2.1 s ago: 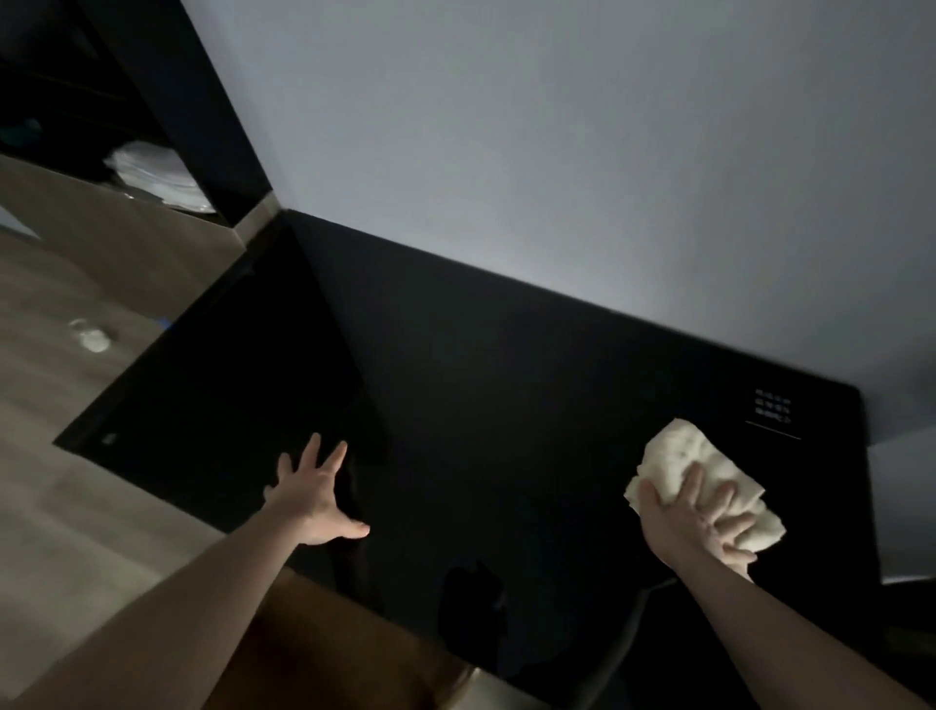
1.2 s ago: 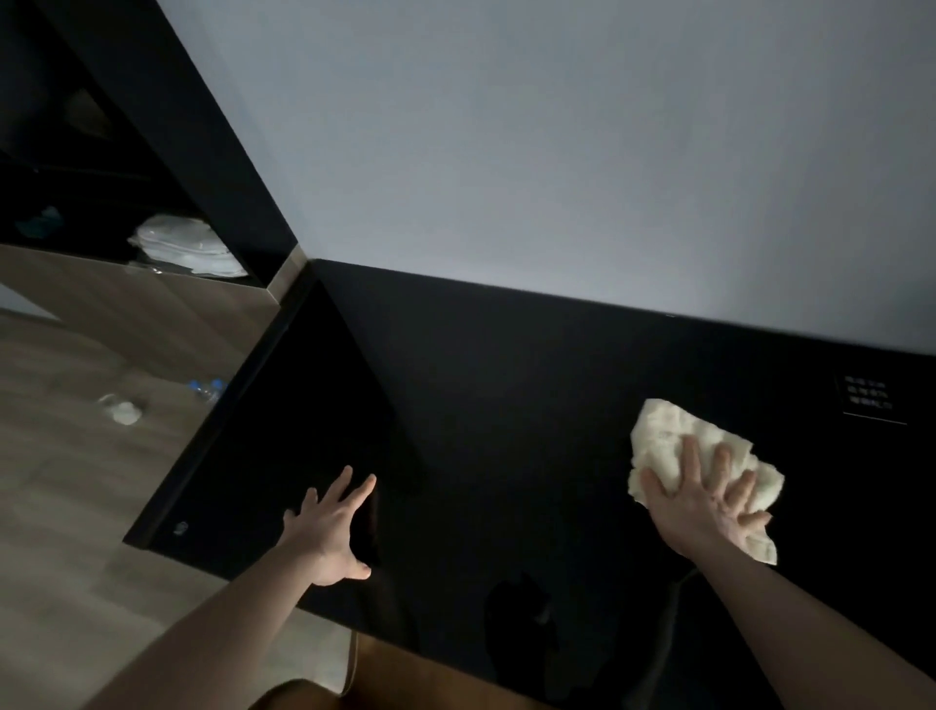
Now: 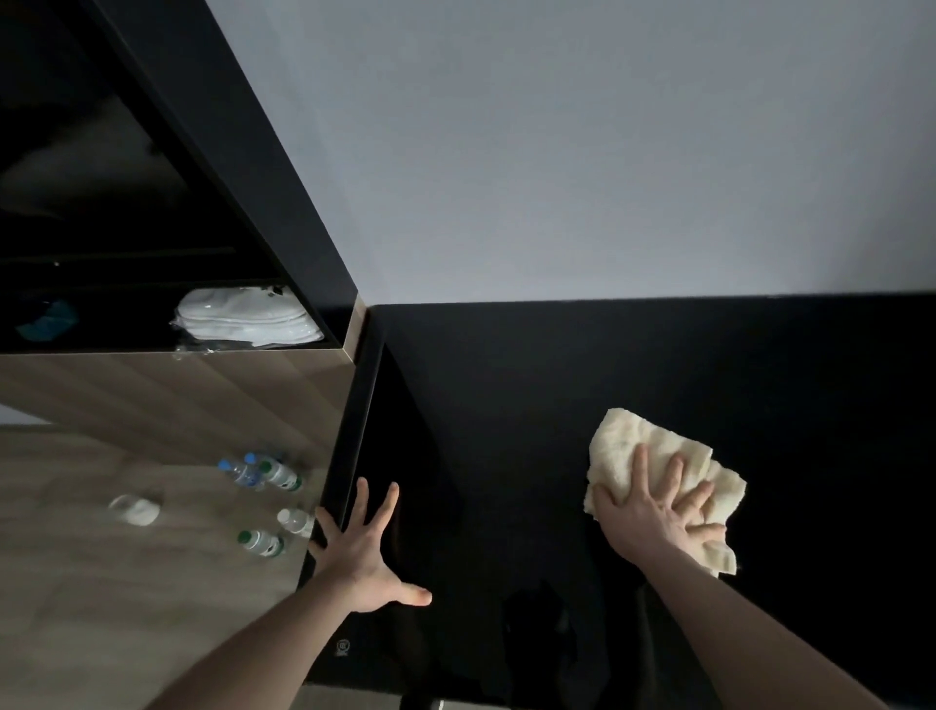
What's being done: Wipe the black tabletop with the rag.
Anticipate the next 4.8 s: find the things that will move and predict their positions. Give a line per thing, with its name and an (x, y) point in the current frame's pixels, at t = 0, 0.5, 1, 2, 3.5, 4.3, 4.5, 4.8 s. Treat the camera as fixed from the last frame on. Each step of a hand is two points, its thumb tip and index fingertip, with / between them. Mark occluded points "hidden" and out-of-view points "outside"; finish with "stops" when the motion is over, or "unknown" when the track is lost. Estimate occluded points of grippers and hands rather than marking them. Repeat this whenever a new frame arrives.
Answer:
cream cloth rag: (663, 485) (454, 433) (417, 367) (508, 406) (658, 441) outside outside outside
left hand: (432, 595)/(392, 480) (362, 454)/(349, 416) (358, 456)/(343, 417) (352, 453)/(344, 419) (589, 598)/(573, 469) (761, 556)/(705, 448) (781, 546)/(718, 442) (783, 545)/(722, 441)
right hand: (597, 483)/(642, 448) (405, 449)/(435, 402) (376, 381)/(398, 341) (464, 417)/(502, 383) (613, 465)/(629, 416) outside outside outside

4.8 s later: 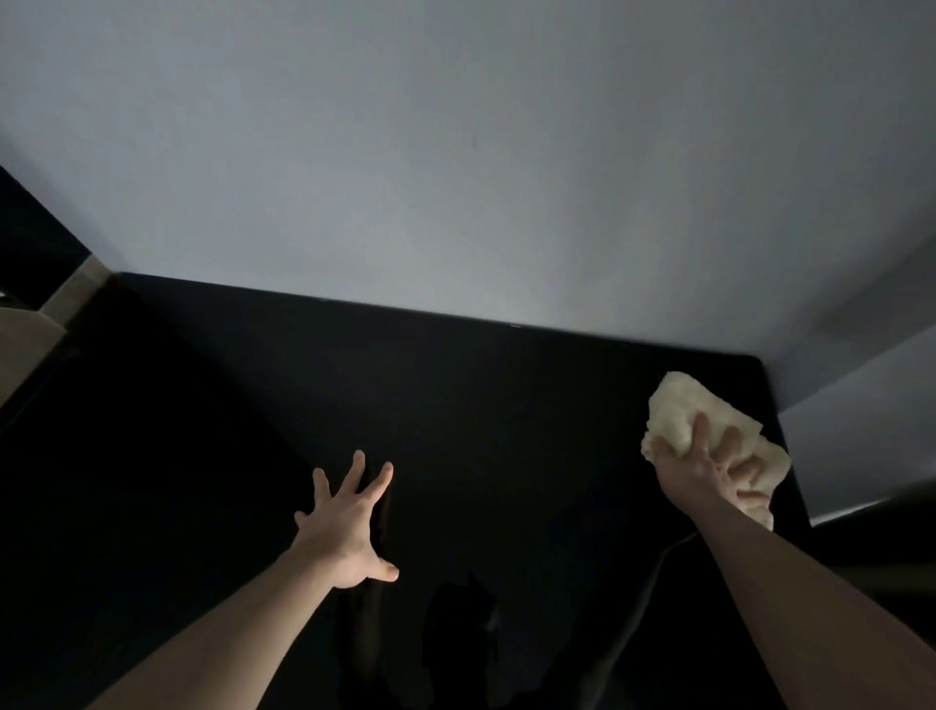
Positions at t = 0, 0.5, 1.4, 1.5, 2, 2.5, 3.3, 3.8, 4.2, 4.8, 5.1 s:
cream cloth rag: (715, 442) (550, 394) (265, 366) (264, 364) (236, 361) (121, 323) (202, 361) (426, 425) (424, 437) (500, 412) (671, 408)
left hand: (396, 574)/(389, 461) (395, 538)/(382, 449) (73, 449)/(65, 409) (75, 447)/(67, 407) (71, 447)/(68, 410) (80, 451)/(74, 412) (64, 445)/(64, 408) (297, 551)/(288, 451) (310, 549)/(301, 445) (421, 526)/(400, 433) (453, 516)/(425, 422)
right hand: (654, 438)/(695, 418) (496, 401)/(530, 372) (213, 382)/(250, 341) (213, 378)/(249, 337) (186, 371)/(225, 334) (70, 347)/(100, 306) (156, 376)/(196, 338) (380, 436)/(418, 398) (373, 446)/(409, 404) (458, 433)/(484, 386) (628, 417)/(656, 383)

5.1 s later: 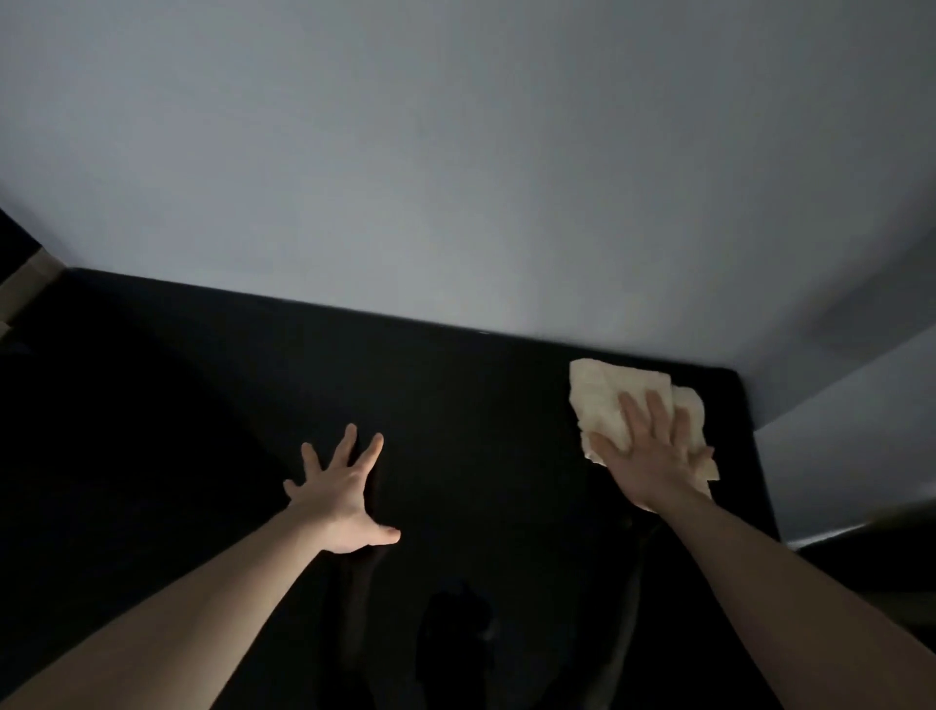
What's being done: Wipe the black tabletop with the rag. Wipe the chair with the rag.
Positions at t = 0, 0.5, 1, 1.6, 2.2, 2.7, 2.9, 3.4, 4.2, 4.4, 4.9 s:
cream cloth rag: (641, 425) (661, 415) (471, 396) (335, 375) (314, 376) (189, 382) (130, 361) (46, 348) outside outside outside
left hand: (401, 536)/(378, 434) (409, 530)/(385, 429) (269, 477)/(262, 428) (70, 462)/(60, 418) (70, 458)/(61, 418) outside outside outside outside outside outside
right hand: (595, 434)/(627, 398) (601, 416)/(638, 388) (416, 404)/(452, 368) (285, 383)/(325, 347) (263, 381)/(306, 349) (142, 381)/(191, 350) (80, 364)/(131, 330) outside/(38, 328) outside outside outside

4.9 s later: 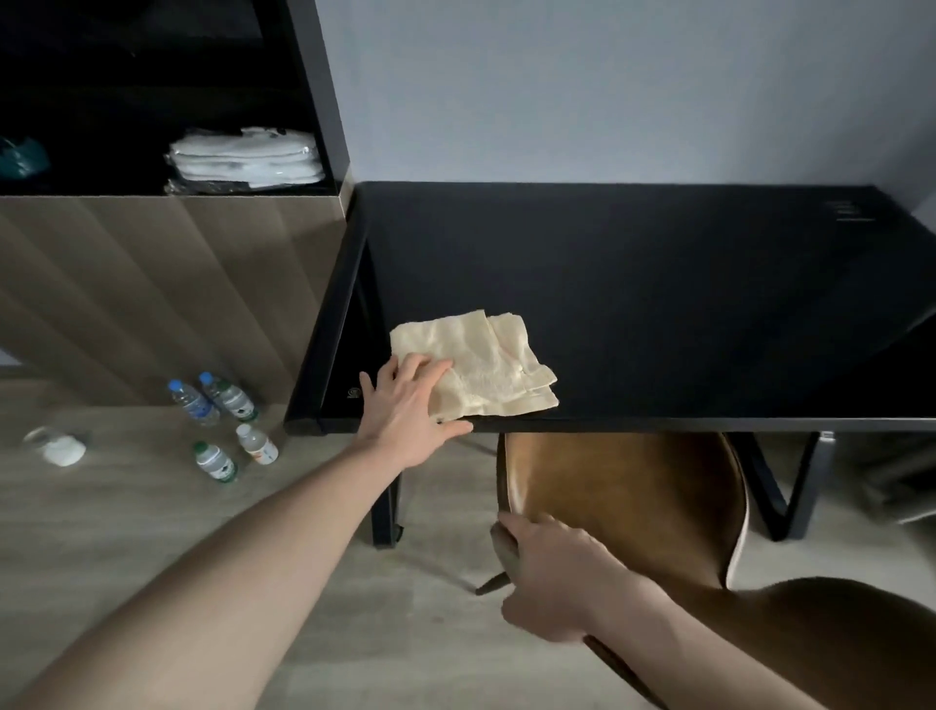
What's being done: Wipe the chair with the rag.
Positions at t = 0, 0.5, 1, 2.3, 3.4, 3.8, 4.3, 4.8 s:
cream cloth rag: (472, 365) (466, 443) outside (606, 697) (654, 596) (580, 689) (658, 668) (555, 546)
brown leather chair: (636, 534) (599, 567) (664, 687) (699, 668) stops
left hand: (474, 424)/(448, 359) (420, 461)/(435, 432) (418, 705)/(430, 707) (496, 706)/(467, 635) (497, 695)/(474, 629) (496, 694)/(472, 630) (503, 704)/(478, 636) (496, 697)/(475, 630)
right hand: (526, 603)/(507, 539) (565, 628)/(541, 590) outside (544, 690)/(575, 635) (594, 580)/(624, 545) (532, 702)/(538, 647) (601, 650)/(638, 614) (506, 558)/(521, 520)

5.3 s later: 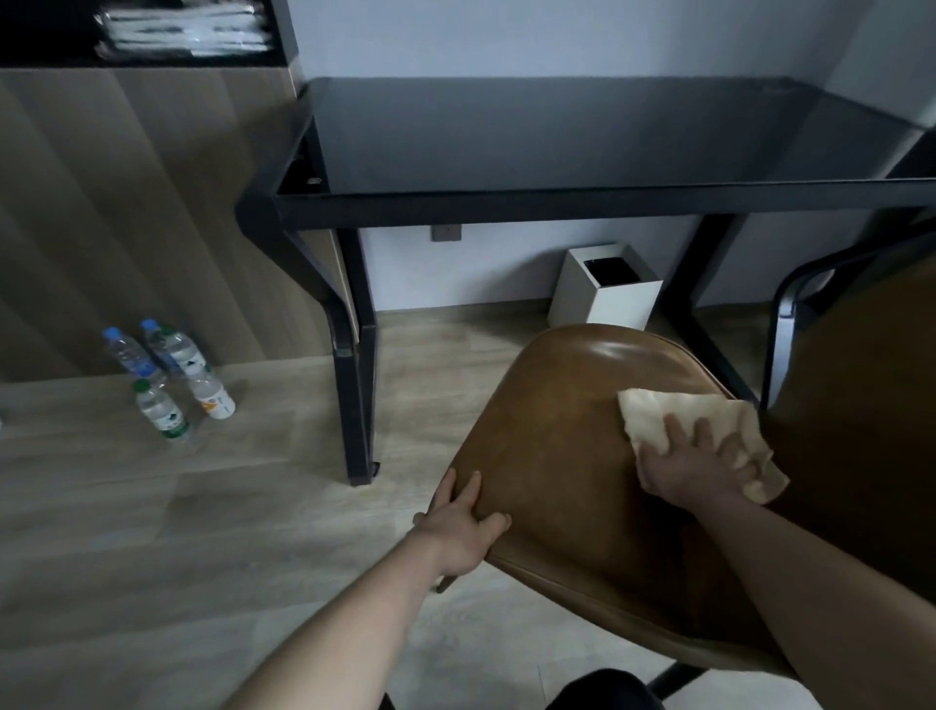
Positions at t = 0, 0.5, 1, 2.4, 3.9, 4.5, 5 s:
cream cloth rag: (699, 441) (615, 386) (573, 456) (660, 527) (660, 454) (654, 505) (593, 447)
left hand: (512, 512)/(478, 470) (507, 511)/(480, 468) (502, 504)/(472, 466) (499, 498)/(476, 465) (496, 497)/(480, 461) (497, 493)/(481, 460) (499, 489)/(481, 455)
right hand: (640, 442)/(669, 415) (557, 389)/(581, 356) (529, 483)/(533, 439) (601, 527)/(627, 482) (594, 451)/(630, 414) (593, 510)/(621, 463) (542, 463)/(551, 414)

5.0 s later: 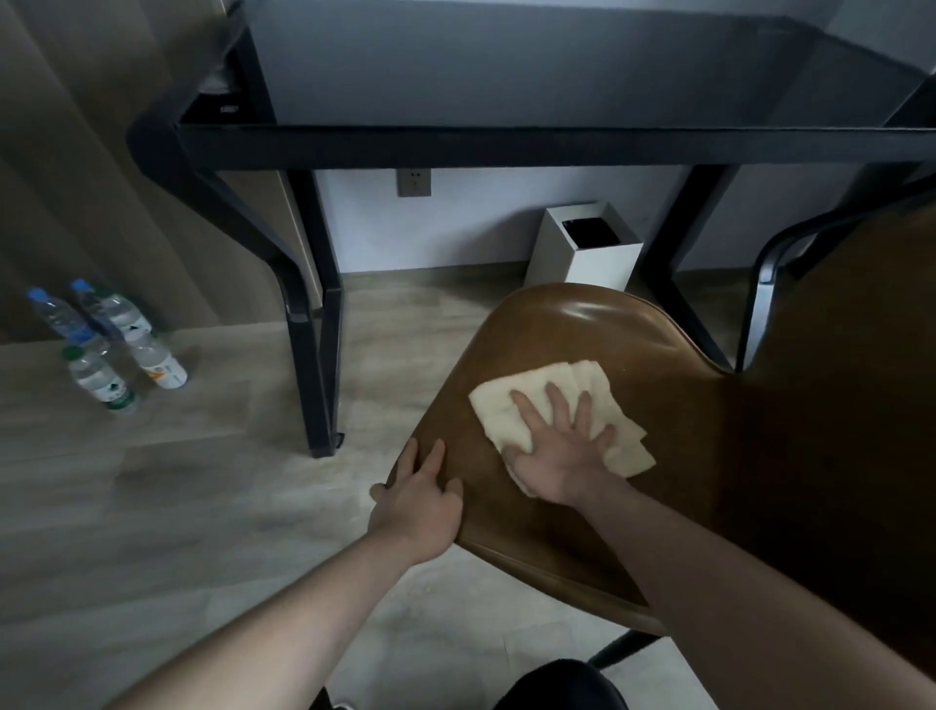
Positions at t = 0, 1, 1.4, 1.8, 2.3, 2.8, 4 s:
cream cloth rag: (557, 423) (635, 453) (645, 398) (626, 499) (567, 390) (564, 458) (633, 492)
right hand: (503, 441)/(515, 388) (575, 452)/(605, 409) (592, 399)/(621, 365) (572, 510)/(591, 456) (514, 401)/(531, 358) (520, 487)/(519, 433) (573, 500)/(603, 449)

